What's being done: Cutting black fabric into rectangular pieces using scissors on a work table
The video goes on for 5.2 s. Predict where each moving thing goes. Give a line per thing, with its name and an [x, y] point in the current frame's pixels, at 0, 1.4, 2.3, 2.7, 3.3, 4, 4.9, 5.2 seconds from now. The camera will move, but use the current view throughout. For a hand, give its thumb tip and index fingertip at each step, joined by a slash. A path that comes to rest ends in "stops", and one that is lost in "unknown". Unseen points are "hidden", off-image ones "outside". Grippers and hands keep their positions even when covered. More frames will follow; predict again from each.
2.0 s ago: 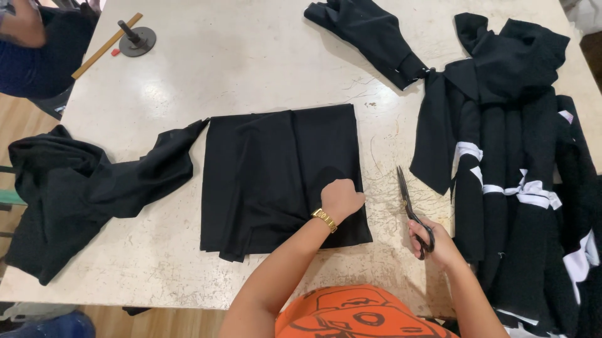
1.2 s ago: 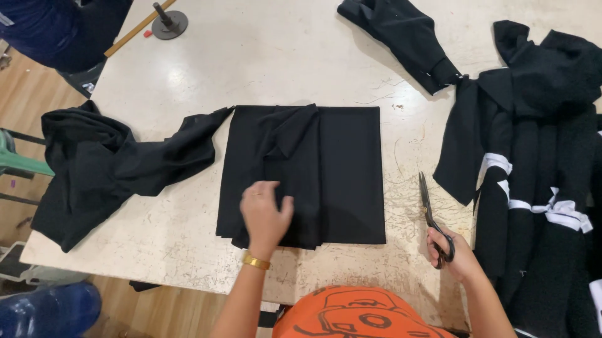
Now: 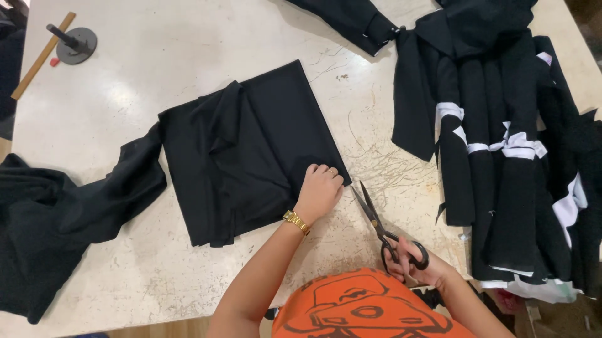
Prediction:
black tailor's scissors: [380, 228] [364, 211] [368, 205] [361, 196] [360, 188] [354, 182] [344, 165] [341, 165]
left hand: [342, 184]/[336, 188] [339, 183]/[321, 151] [342, 187]/[319, 150] [338, 182]/[320, 150] [342, 187]/[319, 151] [346, 202]/[319, 153] [343, 214]/[320, 159] [342, 221]/[322, 165]
right hand: [400, 237]/[387, 260] [387, 213]/[368, 233] [388, 206]/[371, 229] [383, 194]/[366, 219] [380, 187]/[365, 210] [374, 176]/[360, 201] [359, 157]/[347, 181] [359, 161]/[347, 185]

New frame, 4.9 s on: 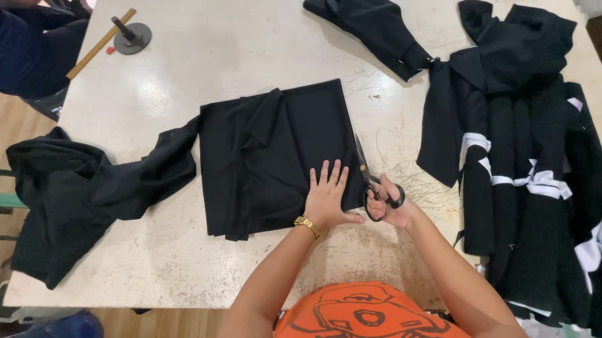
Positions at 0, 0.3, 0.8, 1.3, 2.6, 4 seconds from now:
black tailor's scissors: [368, 178] [366, 178] [368, 177] [367, 161] [364, 143] [358, 120]
left hand: [363, 225]/[346, 168] [361, 231]/[348, 174] [359, 245]/[351, 185] stops
right hand: [384, 172]/[369, 194] [384, 176]/[368, 198] [378, 178]/[369, 194] [375, 161]/[367, 178] [374, 137]/[363, 156] [368, 111]/[359, 135]

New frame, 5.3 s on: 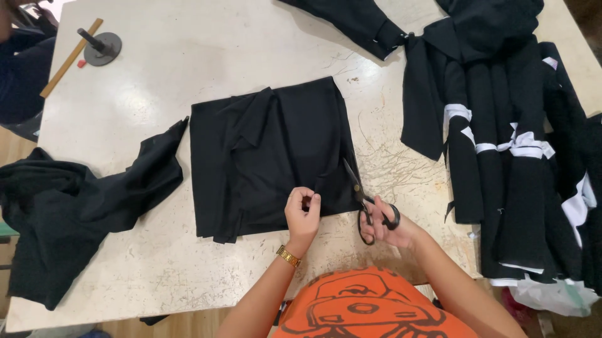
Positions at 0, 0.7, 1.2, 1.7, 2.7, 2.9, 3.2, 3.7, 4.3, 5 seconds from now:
black tailor's scissors: [361, 195] [374, 199] [396, 243] [391, 243] [387, 235] [379, 227] [384, 228] [397, 232] [399, 232] [383, 232]
left hand: [315, 193]/[313, 199] [312, 198]/[309, 203] [341, 206]/[348, 202] [345, 204]/[343, 199] [340, 195]/[338, 194] [341, 195]/[338, 194] [335, 189]/[332, 189] [345, 202]/[339, 192] [344, 198]/[344, 198] [343, 195]/[339, 192]
right hand: [377, 195]/[361, 218] [395, 204]/[382, 227] [420, 251]/[412, 275] [412, 249]/[402, 272] [411, 241]/[398, 264] [401, 227]/[385, 253] [408, 230]/[391, 255] [423, 236]/[404, 259] [425, 237]/[407, 260] [402, 240]/[393, 261]

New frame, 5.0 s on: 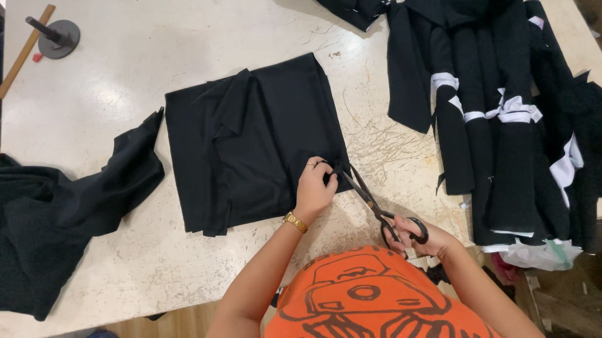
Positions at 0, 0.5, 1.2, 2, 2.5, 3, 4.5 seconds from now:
black tailor's scissors: [376, 210] [380, 217] [377, 219] [382, 213] [371, 208] [369, 201] [348, 172]
right hand: [395, 216]/[388, 238] [399, 219]/[396, 245] [397, 221]/[396, 247] [405, 216]/[393, 240] [391, 208]/[379, 232] [389, 203]/[375, 227] [357, 175]/[351, 193]

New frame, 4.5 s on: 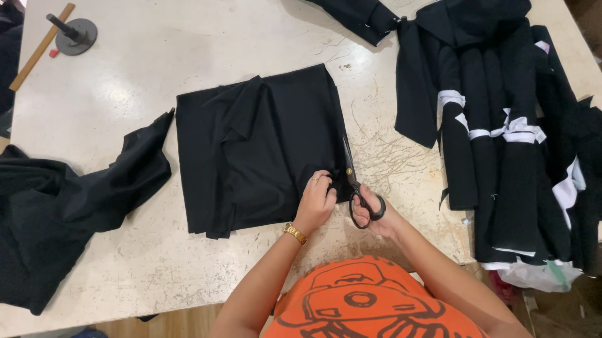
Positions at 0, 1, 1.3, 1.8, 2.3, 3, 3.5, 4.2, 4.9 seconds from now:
black tailor's scissors: [353, 181] [342, 141] [342, 137] [341, 126] [334, 109] [330, 95] [330, 93] [373, 100] [387, 117]
left hand: [333, 188]/[331, 185] [331, 187]/[329, 184] [331, 187]/[329, 184] [331, 187]/[328, 185] [329, 188]/[326, 186] [329, 188]/[327, 185] [328, 188]/[326, 186] [352, 196]/[351, 175] [233, 173]/[211, 165]
right hand: [361, 185]/[354, 202] [354, 140]/[345, 164] [357, 135]/[347, 160] [352, 123]/[345, 147] [339, 109]/[337, 130] [344, 89]/[334, 116] [336, 90]/[334, 112] [364, 110]/[375, 119] [327, 158]/[324, 140]

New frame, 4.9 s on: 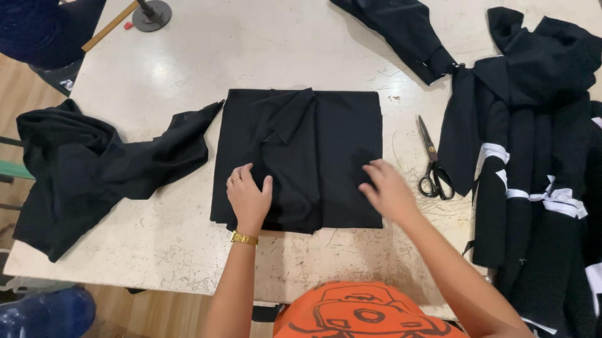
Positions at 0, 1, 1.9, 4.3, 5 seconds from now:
folded rectangular black fabric: [301, 159] [340, 187] [330, 184] [296, 64] [313, 44]
curved-cut black fabric piece: [286, 161] [319, 207] [336, 207] [530, 228] [462, 124]
left hand: [269, 178]/[250, 165] [286, 165]/[267, 146] [337, 167]/[335, 160] [319, 111]/[306, 90] [369, 140]/[367, 134]
right hand: [362, 186]/[363, 167] [295, 177]/[307, 165] [344, 136]/[347, 138] [586, 219]/outside [527, 70]/[524, 58]

